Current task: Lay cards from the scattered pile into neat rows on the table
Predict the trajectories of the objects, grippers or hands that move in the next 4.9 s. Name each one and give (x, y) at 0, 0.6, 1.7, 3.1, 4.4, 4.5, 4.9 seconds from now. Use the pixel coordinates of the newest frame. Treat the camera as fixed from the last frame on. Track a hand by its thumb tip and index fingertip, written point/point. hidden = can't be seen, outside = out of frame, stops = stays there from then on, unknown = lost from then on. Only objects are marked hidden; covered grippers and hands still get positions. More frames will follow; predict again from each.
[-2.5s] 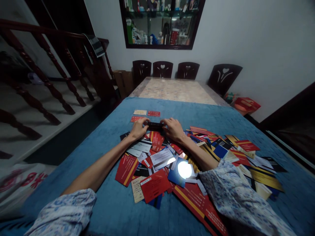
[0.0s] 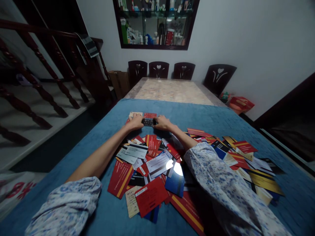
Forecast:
pale lavender-white card: hidden hidden hidden (173, 141) (173, 138) (173, 137) (171, 132)
left hand: (141, 126)/(145, 123) (141, 127)/(145, 124) (152, 129)/(158, 125) (171, 144)/(167, 146) (169, 141)/(166, 144) (167, 139)/(167, 142) (162, 132)/(165, 135)
right hand: (153, 126)/(153, 122) (152, 126)/(154, 123) (165, 125)/(162, 123) (182, 139)/(169, 137) (178, 138)/(171, 138) (178, 136)/(171, 137) (176, 132)/(170, 132)

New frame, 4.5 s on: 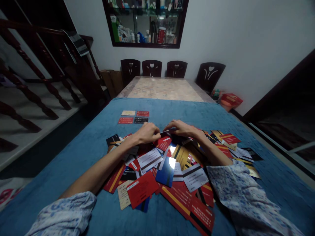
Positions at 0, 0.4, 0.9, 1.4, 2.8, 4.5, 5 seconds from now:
pale lavender-white card: (165, 133) (163, 129) (158, 127) (157, 127) (159, 120) (157, 112) (157, 112)
left hand: (159, 135)/(158, 139) (153, 130)/(157, 132) (151, 126)/(157, 123) (149, 129)/(156, 123) (153, 126)/(155, 120) (150, 117)/(152, 116) (150, 117)/(152, 117)
right hand: (169, 133)/(163, 133) (167, 129)/(162, 129) (165, 127)/(159, 123) (166, 129)/(159, 122) (164, 126)/(162, 118) (160, 117)/(159, 113) (160, 117)/(159, 114)

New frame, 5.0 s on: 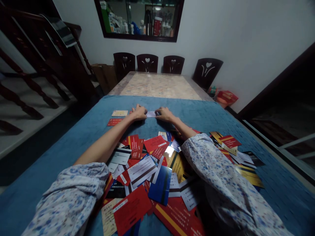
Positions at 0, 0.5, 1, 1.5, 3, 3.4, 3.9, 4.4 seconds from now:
left hand: (144, 118)/(146, 117) (144, 119)/(147, 118) (147, 119)/(152, 116) (158, 128)/(164, 125) (168, 135)/(166, 138) (166, 137)/(167, 137) (167, 135)/(168, 132) (163, 133)/(168, 127)

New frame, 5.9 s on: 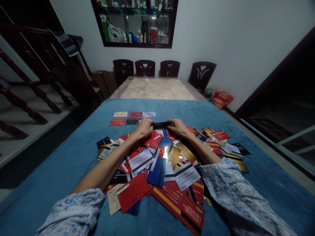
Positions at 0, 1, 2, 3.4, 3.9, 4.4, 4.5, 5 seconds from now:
blue card with white text: (161, 125) (158, 121) (155, 122) (150, 120) stops
left hand: (151, 126)/(155, 127) (153, 123)/(157, 119) (147, 123)/(151, 119) (145, 126)/(146, 118) (144, 125)/(146, 119) (143, 125)/(145, 121) stops
right hand: (167, 127)/(165, 127) (160, 119)/(159, 119) (163, 121)/(159, 119) (156, 126)/(154, 118) (155, 125)/(153, 119) stops

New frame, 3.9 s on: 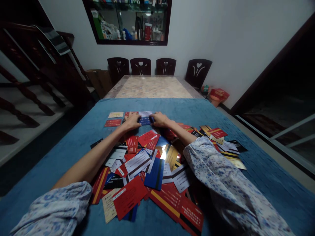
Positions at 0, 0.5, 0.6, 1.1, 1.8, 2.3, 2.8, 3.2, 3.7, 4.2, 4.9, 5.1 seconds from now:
gold card with black stripe: (183, 151) (183, 151) (183, 151) (183, 151) (183, 151) (183, 151) (183, 151) (183, 151) (175, 142) (173, 141) (174, 140) (176, 140)
left hand: (140, 125)/(142, 119) (140, 125)/(142, 121) (139, 125)/(142, 122) (139, 125)/(142, 123) (141, 125)/(146, 122) (154, 128)/(159, 125) (172, 138)/(174, 137) (181, 146)/(181, 139) (170, 135)/(171, 135) (168, 135)/(168, 138) (179, 145)/(171, 138) (178, 144)/(171, 140)
right hand: (152, 125)/(149, 118) (151, 125)/(150, 118) (151, 125)/(150, 119) (151, 124)/(150, 120) (157, 122)/(154, 118) (165, 124)/(162, 121) (170, 126)/(168, 125) (174, 126)/(171, 126) (175, 134)/(174, 133) (173, 135)/(166, 133) (176, 133)/(172, 133) (178, 133)/(173, 132)

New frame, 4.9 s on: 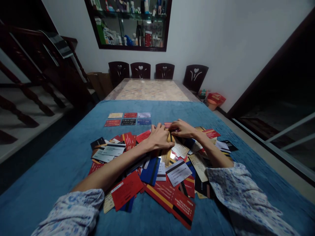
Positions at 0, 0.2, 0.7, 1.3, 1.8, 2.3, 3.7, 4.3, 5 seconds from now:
gold card with black stripe: (170, 138) (171, 138) (173, 138) (172, 135) (170, 132) (168, 131) (164, 124) (161, 118) (158, 115)
left hand: (174, 144)/(168, 138) (173, 143)/(167, 140) (174, 144)/(169, 140) (172, 143)/(168, 142) (167, 137)/(169, 138) (161, 134)/(166, 132) (158, 129)/(161, 121) (155, 124)/(157, 116) (153, 119)/(155, 113)
right hand: (172, 133)/(169, 133) (174, 133)/(169, 132) (176, 133)/(168, 132) (174, 132)/(170, 131) (175, 129)/(174, 129) (176, 130)/(174, 129) (169, 129)/(166, 119) (166, 124)/(164, 117) (163, 119)/(161, 114)

